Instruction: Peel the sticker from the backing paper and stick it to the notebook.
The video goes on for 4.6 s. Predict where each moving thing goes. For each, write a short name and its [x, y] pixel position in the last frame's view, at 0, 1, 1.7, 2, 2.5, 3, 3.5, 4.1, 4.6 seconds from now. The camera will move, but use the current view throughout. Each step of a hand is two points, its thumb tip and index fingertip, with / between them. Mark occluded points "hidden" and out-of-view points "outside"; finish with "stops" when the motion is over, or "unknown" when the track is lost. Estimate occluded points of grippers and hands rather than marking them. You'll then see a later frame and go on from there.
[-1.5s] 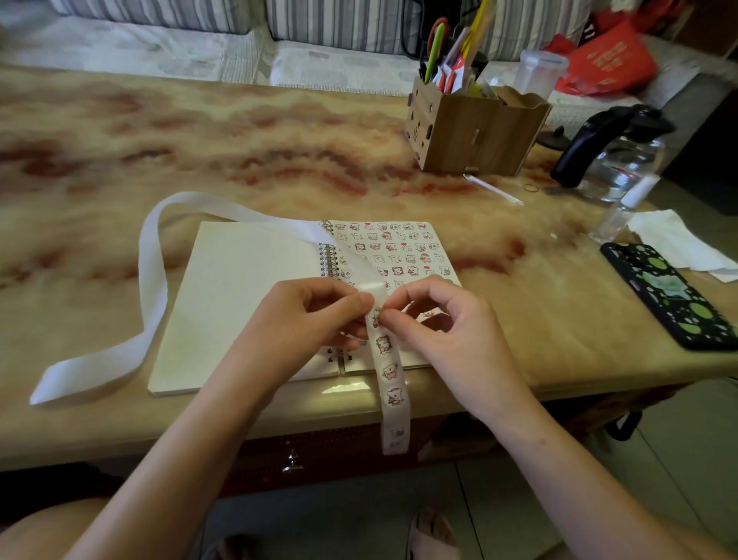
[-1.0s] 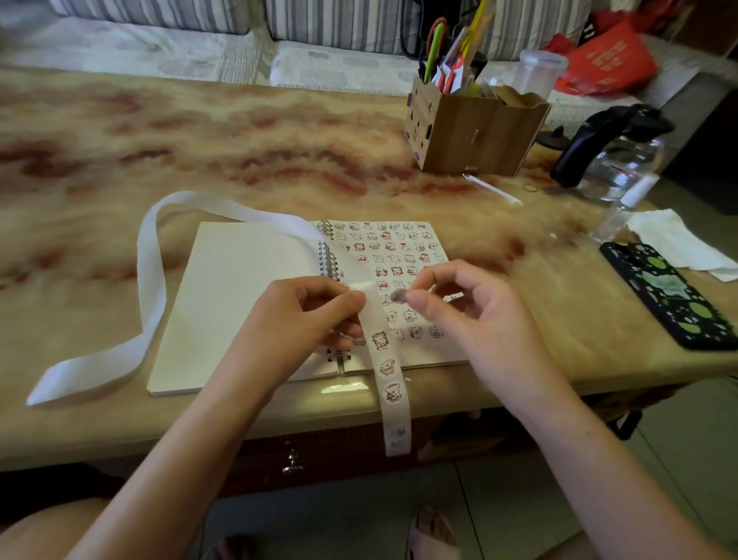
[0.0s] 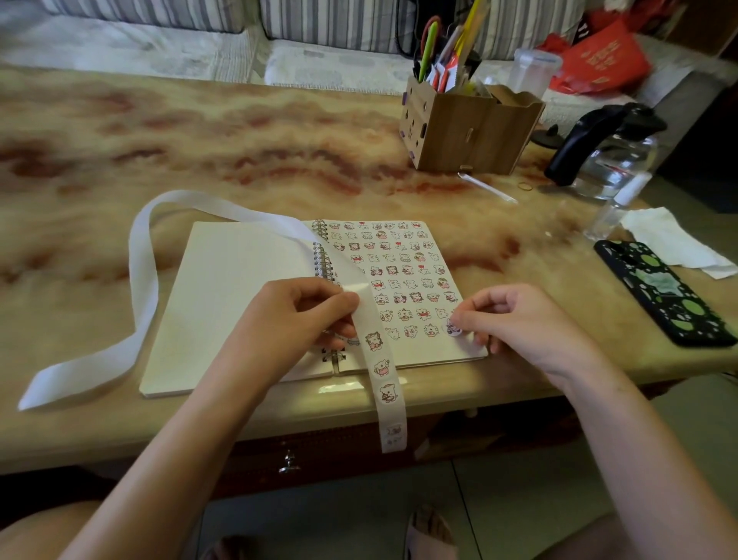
small round cartoon sticker: [374, 341] [374, 340] [374, 340] [374, 341] [376, 331] [376, 318] [378, 319] [375, 319] [470, 296]
small round cartoon sticker: [382, 367] [382, 367] [381, 367] [382, 368] [384, 357] [383, 343] [387, 344] [385, 342] [378, 339]
small round cartoon sticker: [389, 393] [387, 393] [388, 393] [388, 393] [390, 383] [391, 370] [395, 369] [393, 368] [387, 364]
small round cartoon sticker: [394, 430] [394, 429] [394, 430] [394, 430] [395, 425] [403, 415] [409, 416] [407, 414] [403, 412]
left hand: [354, 296]/[361, 308] [354, 297]/[359, 309] [353, 296]/[359, 310] [353, 296]/[359, 309] [354, 286]/[360, 301] [357, 274]/[370, 302] [371, 298]/[375, 313] [369, 297]/[370, 313] [357, 294]/[359, 310]
right hand: [449, 321]/[449, 319] [443, 324]/[450, 324] [435, 316]/[459, 304] [443, 316]/[460, 305] [435, 279]/[434, 282] [377, 316]/[378, 303] [380, 319]/[382, 310] [380, 317]/[382, 314] [470, 294]/[469, 296]

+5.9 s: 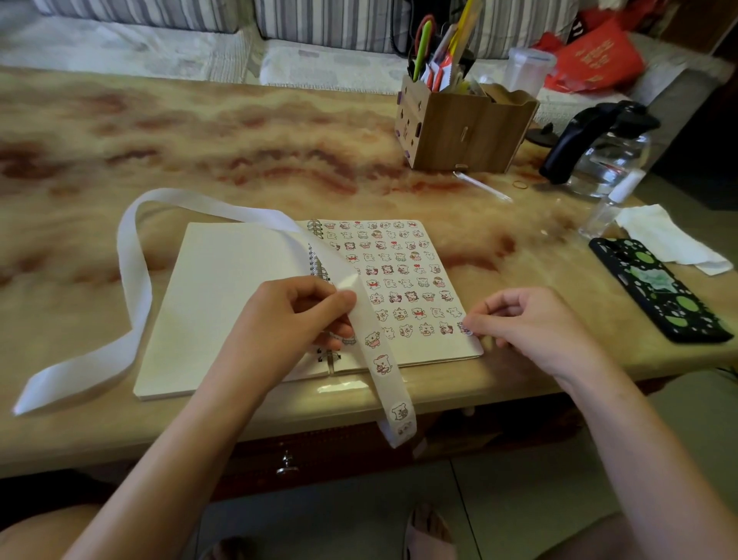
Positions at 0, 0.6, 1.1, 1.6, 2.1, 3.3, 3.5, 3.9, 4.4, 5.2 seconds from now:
long white sticker backing strip: [270, 218] [270, 218] [269, 218] [265, 215] [259, 214] stops
small round cartoon sticker: [372, 339] [373, 339] [372, 338] [366, 326] [370, 316] [365, 317] [364, 318] [363, 320] [360, 323] [360, 342]
small round cartoon sticker: [382, 364] [382, 364] [383, 363] [377, 349] [381, 341] [373, 342] [373, 342] [370, 344] [369, 347] [324, 344]
small round cartoon sticker: [399, 411] [398, 412] [398, 410] [393, 398] [399, 389] [388, 393] [386, 393] [384, 394] [382, 399] [338, 397]
small round cartoon sticker: hidden hidden hidden [400, 418] [407, 411] [392, 415] [391, 415] [389, 416] [388, 420] [344, 422]
left hand: [352, 294]/[354, 311] [352, 293]/[354, 312] [351, 293]/[355, 310] [343, 281]/[346, 298] [358, 292]/[362, 310] [353, 292]/[362, 303] [354, 293]/[363, 303] [351, 293]/[360, 304] [350, 297]/[354, 308] [306, 298]/[308, 310]
right hand: [460, 323]/[465, 322] [465, 305]/[477, 306] [469, 298]/[476, 299] [367, 319]/[372, 308] [372, 310]/[371, 299] [369, 312]/[365, 302] [368, 313]/[366, 304] [364, 313]/[363, 304] [360, 317]/[363, 312] [357, 340]/[362, 339]

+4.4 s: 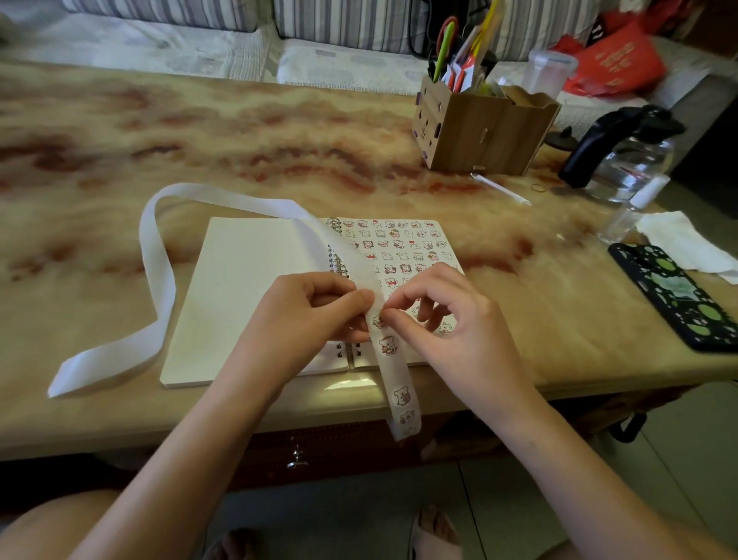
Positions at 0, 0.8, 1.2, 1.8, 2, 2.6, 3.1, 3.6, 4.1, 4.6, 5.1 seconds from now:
small round cartoon sticker: [381, 320] [379, 339] [376, 351] [375, 355] [372, 355] [371, 355] [372, 355] hidden hidden hidden hidden
small round cartoon sticker: [389, 344] [344, 340] [343, 344] [344, 344] [345, 344] [345, 346] [346, 345] [351, 327] [360, 316] [366, 314] [367, 318]
small round cartoon sticker: [401, 396] [357, 393] [357, 397] [357, 397] [356, 397] [357, 398] [358, 399] [363, 381] [369, 371] [376, 367] [377, 370]
small round cartoon sticker: [407, 417] [363, 417] [361, 421] [362, 422] [362, 422] [362, 423] [363, 423] [367, 406] [372, 396] [379, 392] [380, 397]
small round cartoon sticker: hidden [366, 436] [365, 440] [365, 440] [365, 441] [365, 442] [365, 442] [370, 426] [373, 420] [381, 418] [381, 421]
left hand: [371, 295]/[374, 306] [327, 293]/[329, 305] [328, 297]/[328, 310] [331, 298]/[332, 309] [330, 298]/[330, 310] [330, 298]/[332, 310] [332, 298]/[333, 309] [335, 280]/[339, 292] [336, 251]/[354, 289] [361, 294]/[367, 307] [364, 297]/[367, 315]
right hand: [381, 314]/[385, 310] [378, 337]/[382, 336] [372, 344]/[376, 349] [368, 346]/[373, 350] [369, 347]/[374, 351] [380, 339]/[386, 328] [360, 342]/[385, 328] [379, 304]/[378, 307] [367, 313]/[368, 306] [371, 309]/[368, 303] [371, 311]/[372, 310]

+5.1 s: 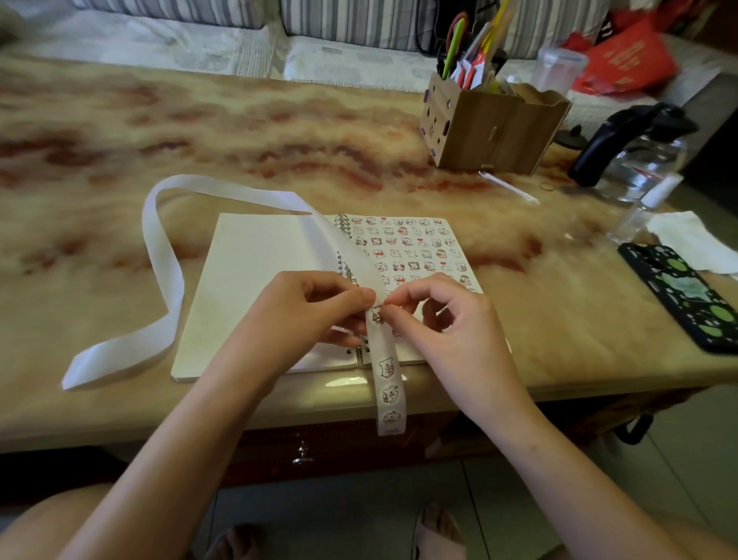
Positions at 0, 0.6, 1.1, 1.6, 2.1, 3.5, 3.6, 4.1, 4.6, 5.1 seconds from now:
small round cartoon sticker: [378, 314] [407, 312] [404, 345] stops
small round cartoon sticker: [386, 367] [368, 361] [367, 363] [368, 363] [369, 364] [373, 353] [374, 347] [386, 313] [388, 313] [383, 318]
small round cartoon sticker: [390, 394] [374, 387] [373, 389] [374, 391] [373, 391] [378, 380] [381, 374] [390, 341] [393, 340] [386, 344]
small round cartoon sticker: [391, 418] [378, 413] [378, 415] [378, 416] [378, 416] [384, 407] [386, 401] [395, 369] [398, 369] [389, 373]
left hand: [374, 293]/[377, 311] [350, 291]/[353, 308] [348, 295]/[352, 310] [350, 295]/[352, 311] [350, 296]/[352, 313] [351, 285]/[357, 301] [351, 278]/[357, 294] [378, 287]/[381, 307] [385, 300]/[389, 309] [373, 298]/[376, 310]
right hand: [381, 308]/[383, 307] [408, 312]/[411, 310] [400, 339]/[406, 340] [398, 344]/[406, 344] [397, 342]/[406, 345] [408, 302]/[412, 310] [395, 303]/[398, 309] [390, 309]/[392, 299] [392, 308]/[392, 301] [387, 313]/[389, 313]

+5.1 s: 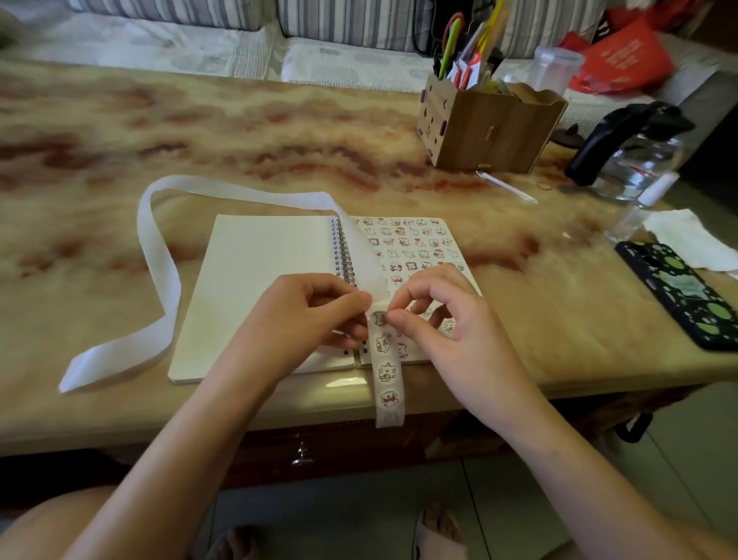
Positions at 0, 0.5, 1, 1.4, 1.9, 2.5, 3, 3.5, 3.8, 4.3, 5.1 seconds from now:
small round cartoon sticker: [379, 319] [428, 331] [423, 345] [422, 347] stops
small round cartoon sticker: [383, 344] [372, 341] [372, 343] [371, 344] [371, 344] [371, 345] [372, 344] [380, 324] [389, 310] [391, 315] [386, 322]
small round cartoon sticker: [386, 373] [376, 370] [376, 372] [376, 374] [376, 373] [376, 375] [376, 373] [386, 354] [397, 340] [399, 343] [393, 349]
left hand: [369, 298]/[372, 311] [356, 295]/[360, 306] [357, 296]/[360, 309] [356, 298]/[358, 311] [357, 296]/[358, 309] [356, 299]/[358, 312] [359, 296]/[360, 309] [360, 279]/[365, 291] [369, 263]/[388, 300] [385, 300]/[390, 313] [387, 303]/[385, 314]
right hand: [384, 313]/[385, 313] [425, 325]/[427, 325] [417, 340]/[421, 341] [415, 341]/[422, 343] [412, 344]/[422, 346] [418, 342]/[435, 317] [422, 331]/[433, 321] [383, 333]/[392, 313] [394, 320]/[397, 308] [397, 312]/[395, 306] [391, 316]/[397, 315]

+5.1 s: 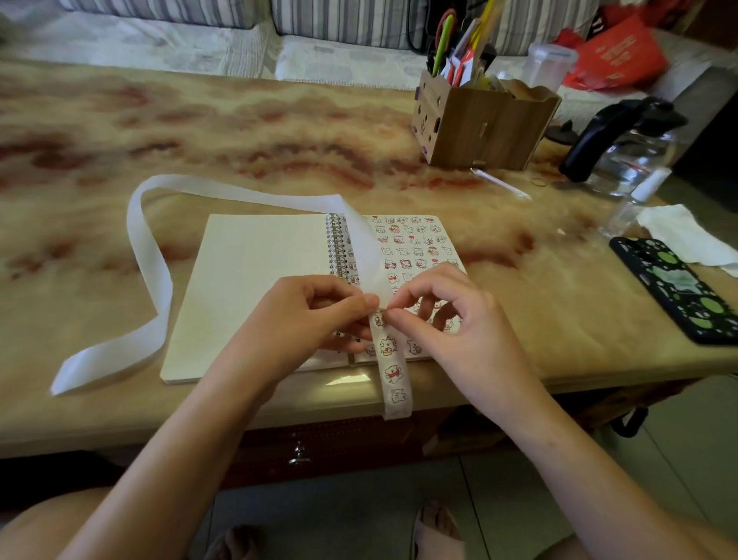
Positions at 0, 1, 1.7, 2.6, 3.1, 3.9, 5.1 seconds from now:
small round cartoon sticker: [379, 320] [437, 341] [436, 346] [434, 346] [435, 346] hidden [436, 345]
small round cartoon sticker: [386, 346] [373, 342] [373, 342] [374, 343] [374, 342] [383, 318] [431, 298]
left hand: [381, 301]/[378, 311] [362, 299]/[361, 311] [361, 299]/[360, 311] [362, 299]/[361, 311] [363, 299]/[362, 311] [365, 267]/[377, 297] [368, 295]/[375, 307]
right hand: [385, 313]/[390, 312] [429, 333]/[433, 335] [425, 338]/[434, 340] [421, 333]/[444, 320] [423, 340]/[444, 324] [385, 319]/[387, 308] [433, 295]/[432, 293]

